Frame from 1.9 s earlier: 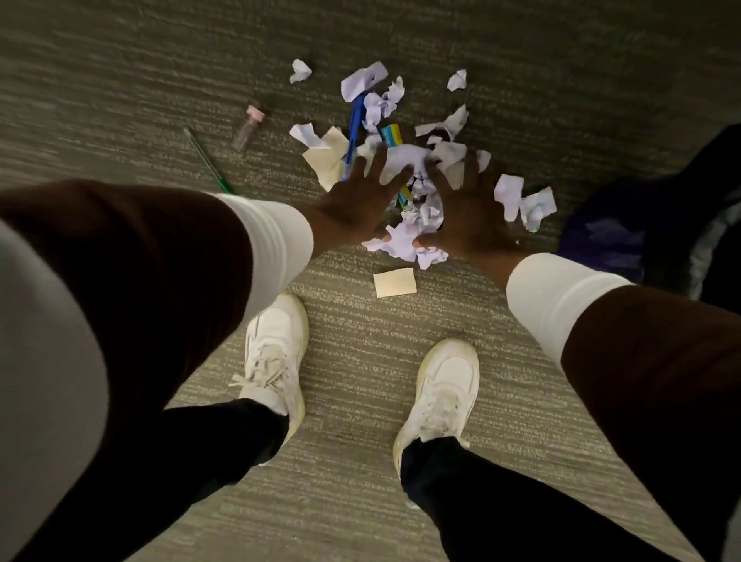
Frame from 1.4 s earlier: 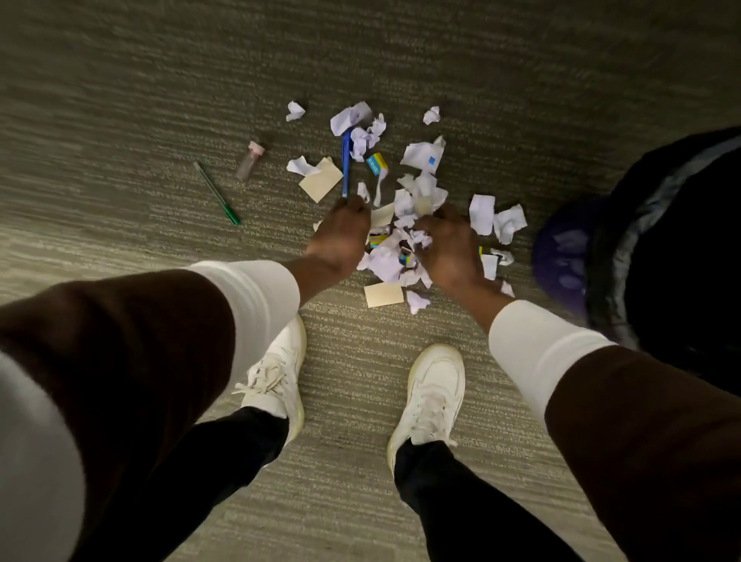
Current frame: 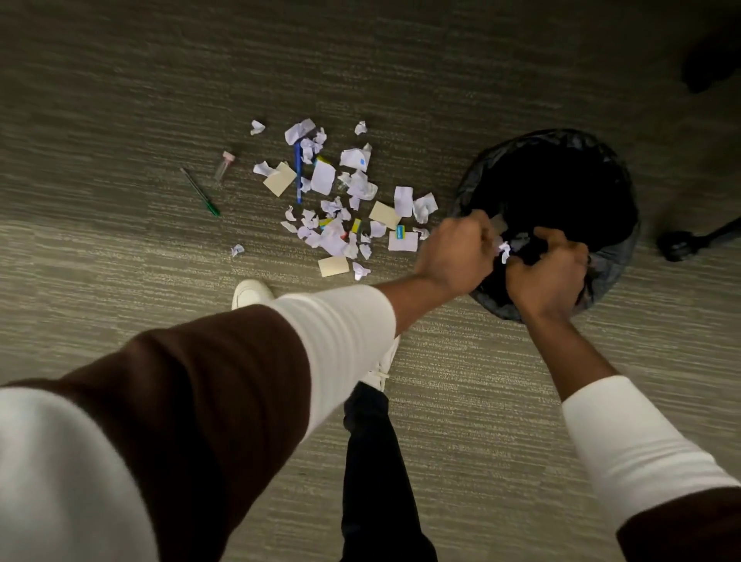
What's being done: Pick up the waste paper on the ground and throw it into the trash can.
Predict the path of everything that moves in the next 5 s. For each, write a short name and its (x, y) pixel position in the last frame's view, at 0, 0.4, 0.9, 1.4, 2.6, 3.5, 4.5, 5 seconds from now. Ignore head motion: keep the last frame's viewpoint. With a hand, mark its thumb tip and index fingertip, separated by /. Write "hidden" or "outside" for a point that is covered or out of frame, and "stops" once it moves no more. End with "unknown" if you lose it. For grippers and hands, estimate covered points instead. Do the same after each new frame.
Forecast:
bunch of white and beige paper scraps: (505, 246) (475, 235) hidden hidden hidden hidden hidden hidden
bunch of white paper scraps: (367, 222) (367, 222) (367, 222) (353, 234) (433, 256) (486, 227) hidden hidden
bunch of paper scraps and beige notes: hidden hidden hidden hidden (331, 250) (331, 250) (347, 252) (348, 251)
left hand: (484, 245)/(485, 236) (356, 264)/(349, 258) (343, 241)/(301, 202) (318, 233)/(323, 212) (398, 231)/(390, 228) (443, 262)/(450, 259) (359, 292)/(331, 236) (328, 278)/(339, 246)
right hand: (518, 256)/(535, 232) (407, 260)/(410, 250) (366, 234)/(407, 199) (339, 255)/(351, 212) (425, 274)/(431, 263) (471, 264)/(465, 255) (344, 270)/(368, 219) (360, 259)/(359, 225)

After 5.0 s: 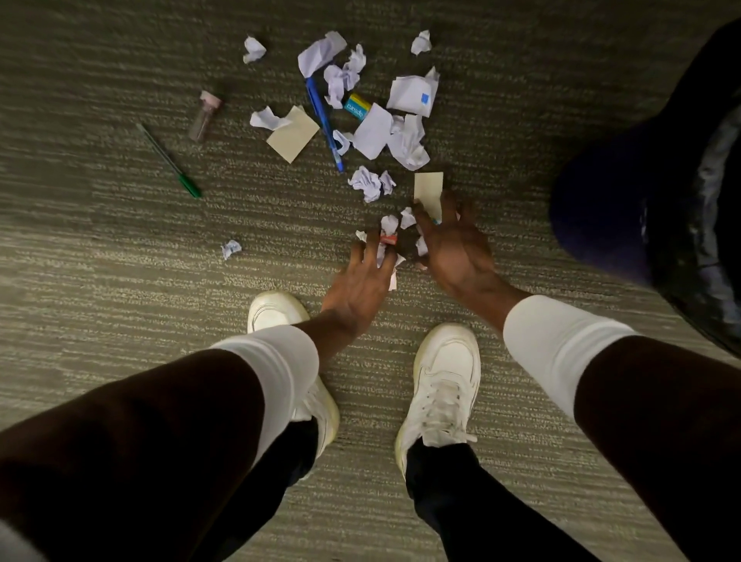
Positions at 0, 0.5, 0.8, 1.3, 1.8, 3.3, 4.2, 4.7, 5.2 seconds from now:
bunch of paper scraps and beige notes: (405, 246) (409, 247) (432, 266) outside outside hidden hidden hidden hidden
bunch of crumpled white paper: (391, 133) (391, 133) (391, 133) (391, 133) (391, 133) (393, 149) (390, 205) (393, 210) (441, 241)
left hand: (372, 288)/(389, 238) (362, 281)/(378, 258) (372, 286)/(373, 252) outside outside (365, 182)/(380, 151) (348, 200)/(365, 157) (352, 213)/(369, 191) (396, 266)/(408, 221)
right hand: (421, 257)/(419, 203) (421, 240)/(427, 234) (450, 278)/(461, 271) outside outside (391, 171)/(396, 106) (391, 234)/(387, 197) (405, 213)/(405, 209) (478, 250)/(484, 235)

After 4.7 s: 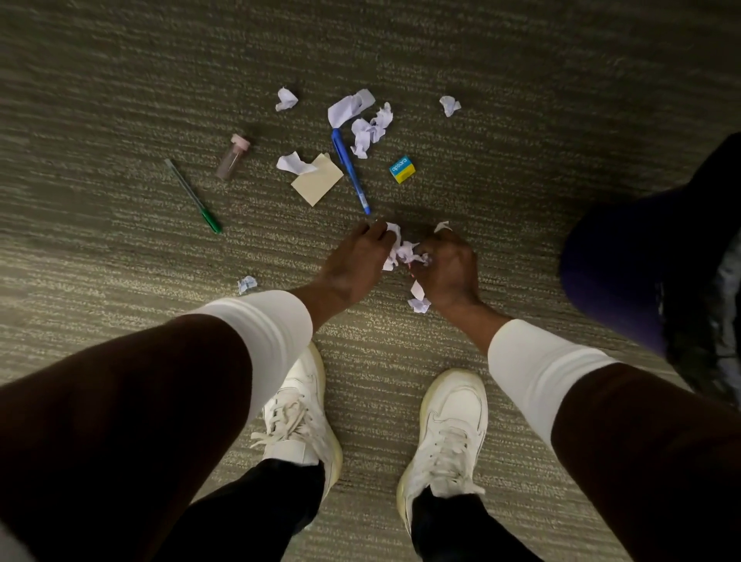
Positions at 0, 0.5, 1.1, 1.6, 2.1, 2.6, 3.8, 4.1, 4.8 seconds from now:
bunch of crumpled white paper: (405, 251) (458, 292) outside (707, 293) (707, 293) hidden hidden hidden hidden
few tiny paper scraps: hidden hidden (450, 282) (450, 282) (450, 282) (445, 274) outside outside hidden
left hand: (370, 258)/(388, 237) (423, 327)/(438, 285) outside outside (423, 345)/(403, 325) (423, 311)/(425, 266) outside outside (514, 381)/(505, 381)
right hand: (421, 261)/(422, 257) (505, 320)/(511, 305) outside outside (493, 349)/(503, 307) (441, 298)/(446, 254) outside outside (654, 383)/(645, 372)

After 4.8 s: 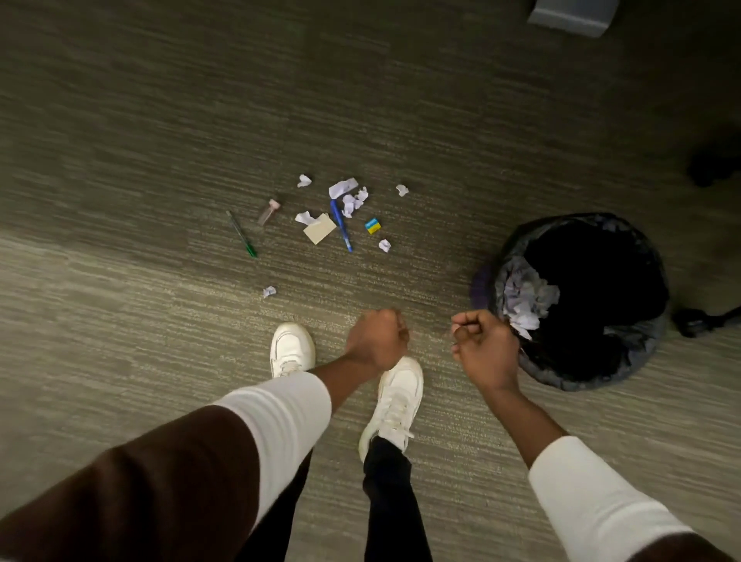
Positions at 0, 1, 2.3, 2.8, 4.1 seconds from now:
small crumpled paper ball: (269, 292) hidden (393, 281) (553, 300) hidden
blue and yellow wrapper: (373, 226) (373, 226) (440, 290) (556, 323) hidden
left hand: (402, 331)/(401, 334) (277, 296)/(260, 283) (385, 288)/(392, 290) (545, 307)/(540, 285) (318, 240)/(302, 217)
right hand: (459, 332)/(454, 326) (364, 255)/(364, 216) (426, 297)/(435, 285) (550, 320)/(556, 319) (371, 215)/(395, 173)

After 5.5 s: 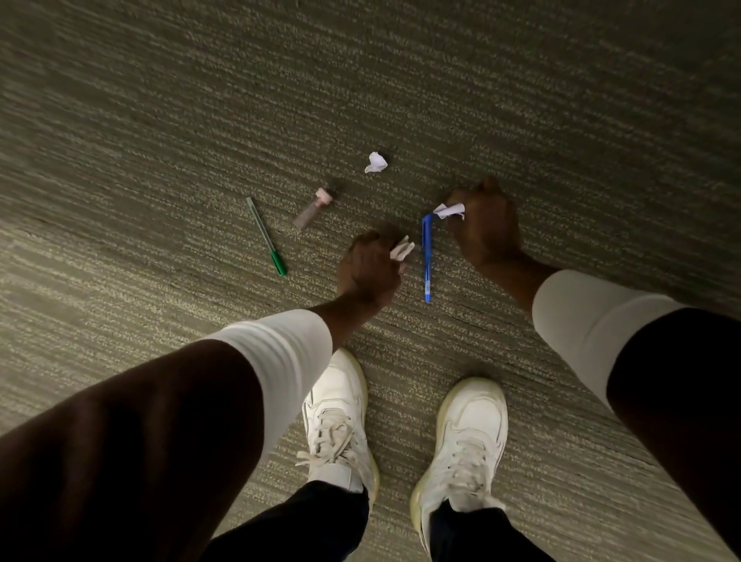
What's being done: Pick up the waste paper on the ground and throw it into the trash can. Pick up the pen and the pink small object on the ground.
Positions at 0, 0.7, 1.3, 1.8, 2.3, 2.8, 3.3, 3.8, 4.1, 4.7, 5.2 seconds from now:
blue pen: (427, 258) (427, 258) (427, 258) (427, 258) (427, 258) (427, 258) (427, 258) (427, 258) (427, 258) (423, 254) (319, 238)
small clear tube with pink cap: (314, 209) (314, 209) (314, 209) (314, 209) (314, 209) (314, 209) (314, 209) (314, 209) (314, 209) (317, 205) (246, 298)
beige note with white paper scraps: (402, 249) (406, 177) (491, 312) outside outside hidden hidden hidden hidden hidden hidden
crumpled white paper pieces: (450, 211) (483, 245) (546, 344) outside outside outside hidden hidden hidden hidden hidden
left hand: (402, 261)/(402, 239) (384, 172)/(401, 163) (470, 322)/(464, 315) outside outside outside (667, 472)/(636, 471) (426, 357)/(396, 354) (352, 288)/(333, 281) (319, 217)/(303, 199) (252, 302)/(237, 305)
right hand: (454, 210)/(451, 202) (483, 253)/(483, 239) (546, 350)/(545, 338) outside outside outside outside (516, 340)/(512, 342) (440, 274)/(447, 277) (411, 253)/(425, 240) (322, 247)/(316, 235)

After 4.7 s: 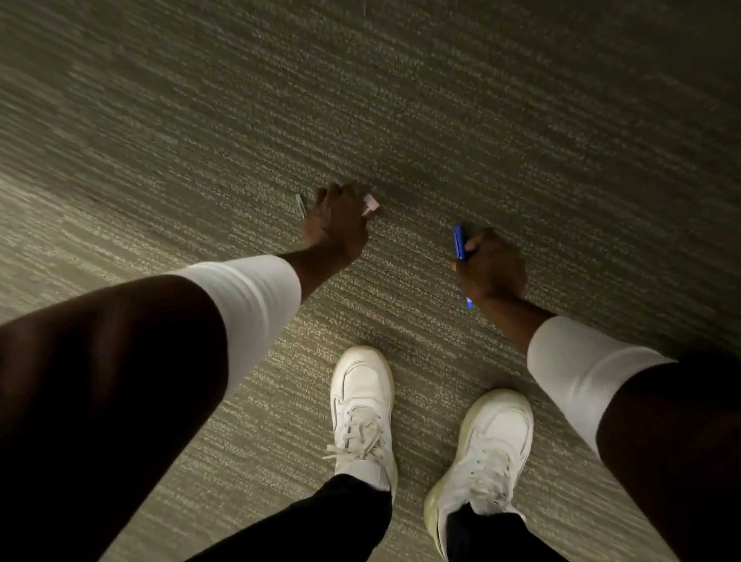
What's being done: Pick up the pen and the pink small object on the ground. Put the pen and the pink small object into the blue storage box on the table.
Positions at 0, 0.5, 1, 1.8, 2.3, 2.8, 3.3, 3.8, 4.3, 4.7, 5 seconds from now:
blue pen: (463, 264) (366, 241) (304, 255) (461, 260) outside hidden hidden hidden hidden hidden hidden
green pen: (302, 207) (302, 207) (316, 247) (443, 241) (696, 428) hidden hidden hidden hidden hidden hidden
small clear tube with pink cap: (366, 207) (296, 292) (279, 327) (326, 337) (449, 404) hidden hidden hidden hidden hidden hidden
left hand: (366, 219)/(352, 201) (298, 297)/(283, 298) (286, 333)/(270, 339) (339, 349)/(311, 358) (482, 438)/(416, 456) unknown
right hand: (452, 262)/(467, 251) (372, 249)/(366, 237) (301, 243)/(305, 235) (463, 284)/(468, 272) outside unknown

